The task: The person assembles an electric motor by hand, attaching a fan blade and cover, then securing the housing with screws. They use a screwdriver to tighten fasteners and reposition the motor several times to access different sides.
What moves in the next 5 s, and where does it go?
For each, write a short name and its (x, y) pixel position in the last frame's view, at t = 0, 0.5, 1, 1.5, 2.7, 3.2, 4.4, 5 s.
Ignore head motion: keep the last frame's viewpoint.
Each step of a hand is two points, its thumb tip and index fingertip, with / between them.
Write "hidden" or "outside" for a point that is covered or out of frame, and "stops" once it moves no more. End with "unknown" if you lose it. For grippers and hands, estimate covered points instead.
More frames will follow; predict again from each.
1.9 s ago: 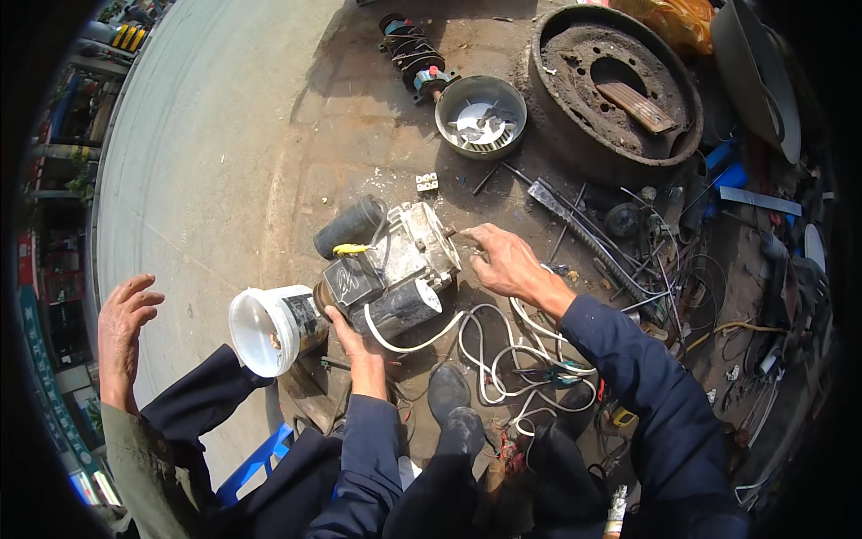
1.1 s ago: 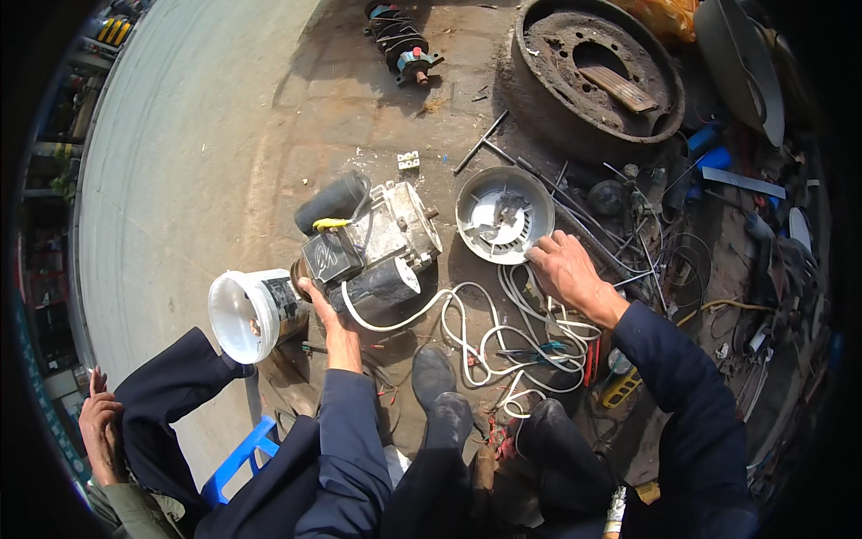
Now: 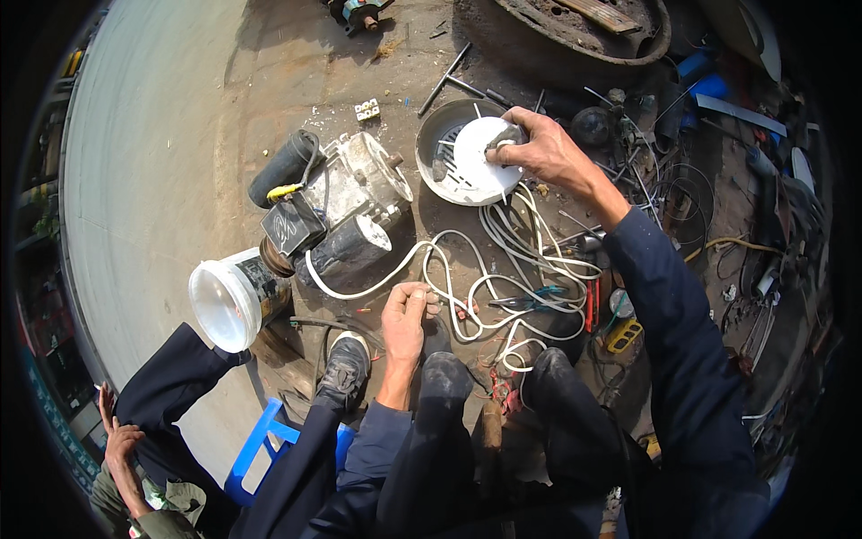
grey metal fan cover: (458, 151) (458, 151) (463, 152) (531, 124) (575, 30) (417, 63) (425, 65) (425, 65)
white plastic fan blade: (486, 152) (474, 242) (458, 266) (467, 270) (471, 271) (468, 266) (481, 226) (417, 150)
left hand: (419, 288)/(425, 283) (464, 254)/(464, 245) (444, 277)/(450, 252) (449, 281)/(457, 264) (457, 280)/(461, 261) (454, 278)/(457, 263) (465, 238)/(468, 228) (266, 275)/(282, 264)
right hand: (496, 157)/(500, 134) (573, 207)/(577, 180) (514, 162)/(521, 141) (595, 119)/(587, 99) (584, 73)/(575, 59) (475, 82)/(467, 95) (501, 210)/(481, 210) (422, 144)/(420, 150)

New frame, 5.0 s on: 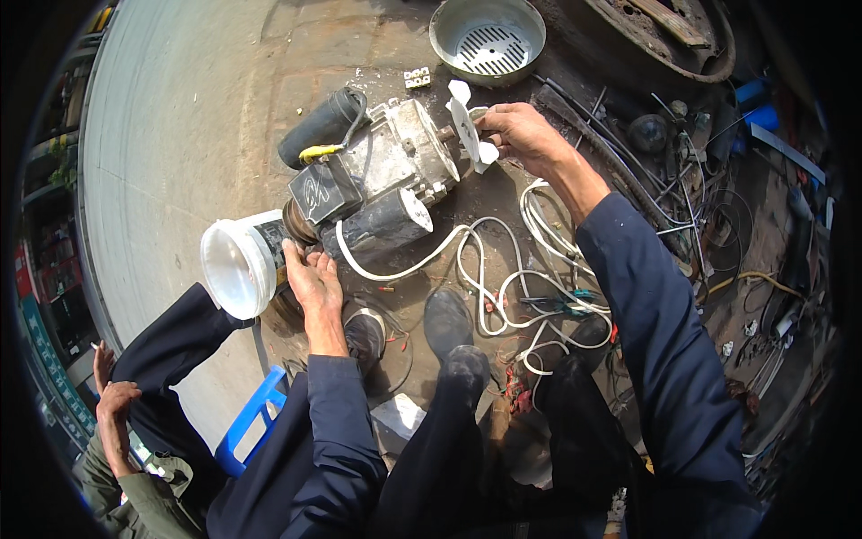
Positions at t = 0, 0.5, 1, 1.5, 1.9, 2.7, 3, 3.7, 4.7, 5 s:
white plastic fan blade: (469, 127) (459, 128) (459, 127) (458, 131) (455, 135) (443, 131) (443, 131) (443, 131) (446, 136) (443, 138)
electric motor with capacitors: (369, 172) (374, 171) (376, 171) (376, 170) (371, 179) (344, 171) (347, 171) (361, 173) (385, 178) (385, 178)
hammer with wooden handle: (651, 256) (651, 256) (651, 256) (651, 256) (651, 256) (651, 256) (646, 256) (648, 269) (532, 137) (550, 126)
left hand: (286, 241)/(305, 230) (289, 229)/(290, 208) (284, 203)/(294, 192) (291, 222)/(282, 208) (287, 219)/(283, 204) (280, 217)/(272, 200) (284, 215)/(277, 200) (277, 209)/(281, 197) (433, 103)/(426, 99) (433, 103)/(426, 101)
right hand: (475, 122)/(471, 127) (460, 116)/(460, 123) (457, 114)/(460, 123) (451, 119)/(459, 126) (444, 118)/(452, 129) (626, 224)/(627, 236) (636, 285)/(646, 274) (643, 280)/(637, 282) (505, 151)/(504, 174) (514, 139)/(510, 158)

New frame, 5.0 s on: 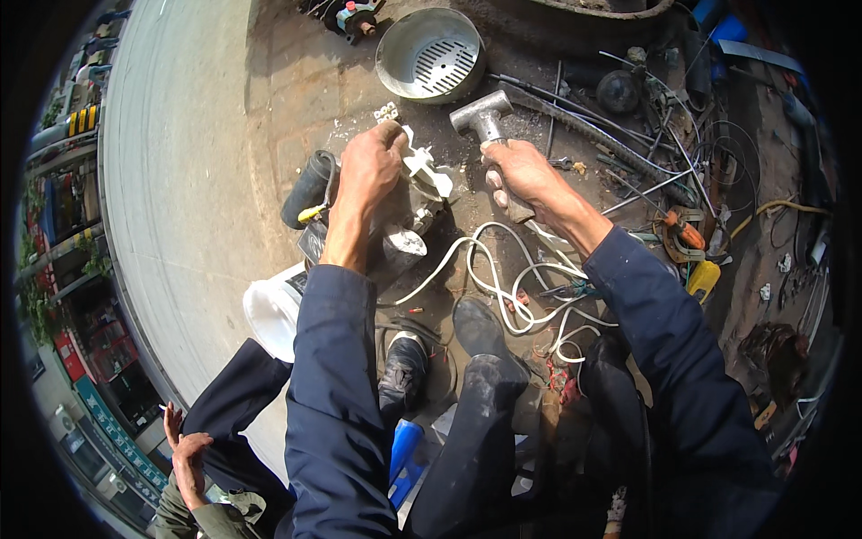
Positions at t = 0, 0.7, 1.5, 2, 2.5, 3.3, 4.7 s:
white plastic fan blade: (424, 163) (416, 165) (407, 171) (409, 172) (411, 172) (413, 169) (431, 174)
electric motor with capacitors: (384, 216) (384, 216) (384, 216) (384, 216) (384, 216) (384, 216) (364, 217)
hammer with wooden handle: (489, 131) (463, 132) (462, 144) (460, 143) (461, 140) (590, 187) hidden
left hand: (403, 135)/(398, 134) (394, 140)/(390, 139) (389, 144)/(389, 143) (390, 146)/(388, 145) (392, 145)/(389, 143) (515, 304)/(510, 286) (360, 286)/(383, 250)
right hand: (482, 146)/(485, 165) (459, 157)/(463, 180) (455, 171)/(464, 198) (449, 168)/(459, 192) (447, 171)/(456, 191) (585, 199)/(585, 215) (374, 144)/(376, 133)

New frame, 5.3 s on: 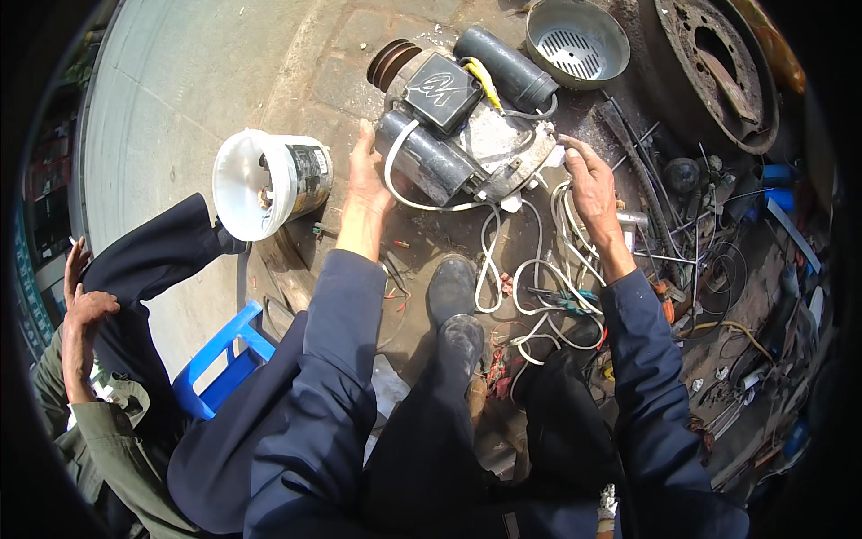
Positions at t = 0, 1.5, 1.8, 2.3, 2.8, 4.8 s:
grey metal fan cover: (576, 43) (608, 76) (601, 219) (576, 204) (538, 205) (524, 182)
left hand: (373, 128)/(406, 126) (471, 242)/(462, 219) (487, 233)/(493, 219) (540, 231)/(542, 213) (488, 218)/(494, 196) (468, 185)/(486, 175)
right hand: (566, 154)/(560, 142) (629, 97)/(647, 95) (601, 206)/(631, 193) (579, 193)/(615, 152) (560, 172)/(577, 143) (558, 166)/(564, 137)

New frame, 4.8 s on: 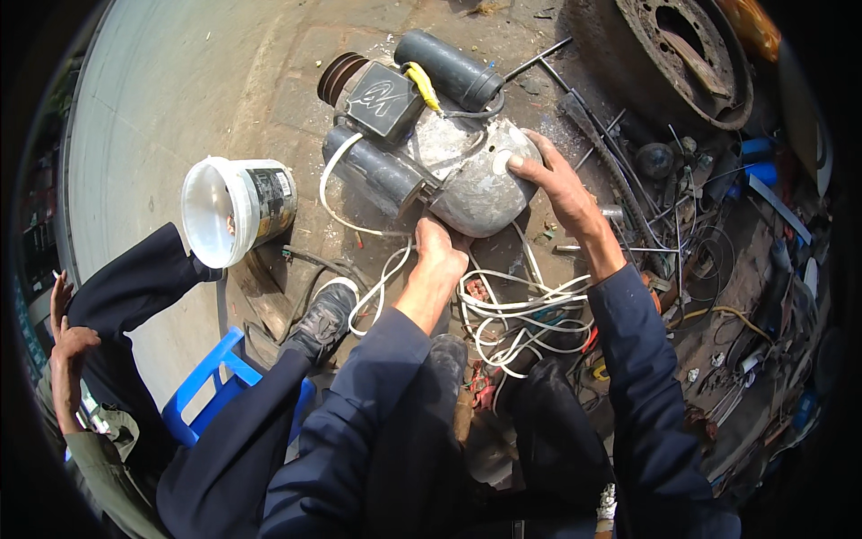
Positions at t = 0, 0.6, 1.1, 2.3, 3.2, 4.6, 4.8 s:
small metal screw: hidden hidden hidden hidden (546, 222) (487, 270) (499, 274)
left hand: (431, 195)/(450, 183) (436, 182)/(461, 171) (432, 185)/(455, 171) (430, 196)/(446, 188) (506, 287)/(512, 279) (483, 266)/(488, 259) (493, 267)/(497, 263)
right hand: (517, 165)/(525, 134) (493, 169)/(523, 124) (492, 184)/(524, 128) (578, 171)/(579, 160) (551, 236)/(556, 224) (629, 330)/(634, 322) (641, 305)/(655, 292)

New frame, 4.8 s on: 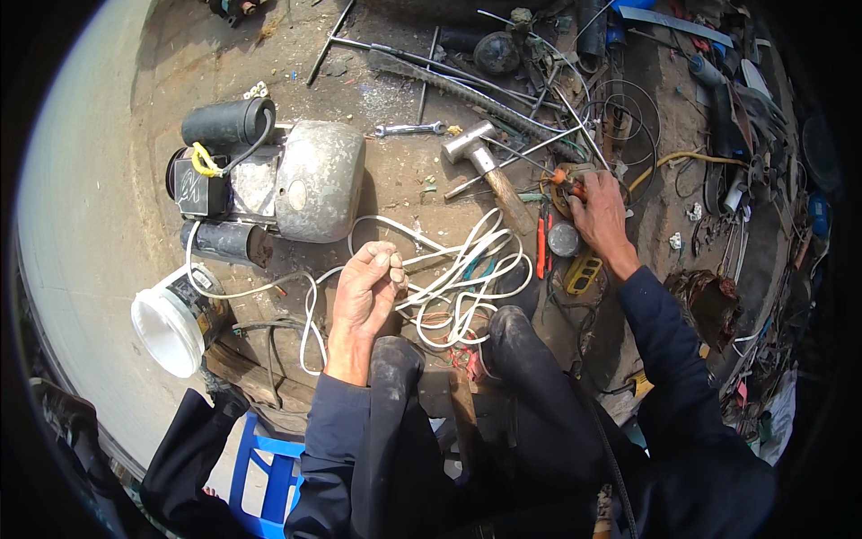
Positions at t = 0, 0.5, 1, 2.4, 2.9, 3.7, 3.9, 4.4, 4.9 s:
orange-handled screwdriver: (568, 183) (630, 194) (503, 187) (376, 166) (343, 142) (277, 142) (257, 154) (241, 158) (414, 184)
small metal screw: (393, 257) (349, 237) (330, 228) (300, 180) (294, 178) (288, 186) (286, 186) (293, 178) (287, 158)
left hand: (383, 255)/(387, 248) (338, 241)/(351, 237) (316, 235)/(322, 222) (308, 186)/(297, 173) (296, 185)/(289, 174) (268, 202)/(280, 175) (274, 193)/(274, 177) (290, 183)/(286, 168) (287, 184)/(286, 170)
right hand: (577, 201)/(584, 180) (644, 208)/(650, 181) (544, 190)/(556, 151) (462, 175)/(456, 90) (400, 147)/(385, 78) (335, 139)/(282, 89) (316, 146)/(255, 104) (302, 144)/(236, 108) (322, 112)/(333, 119)

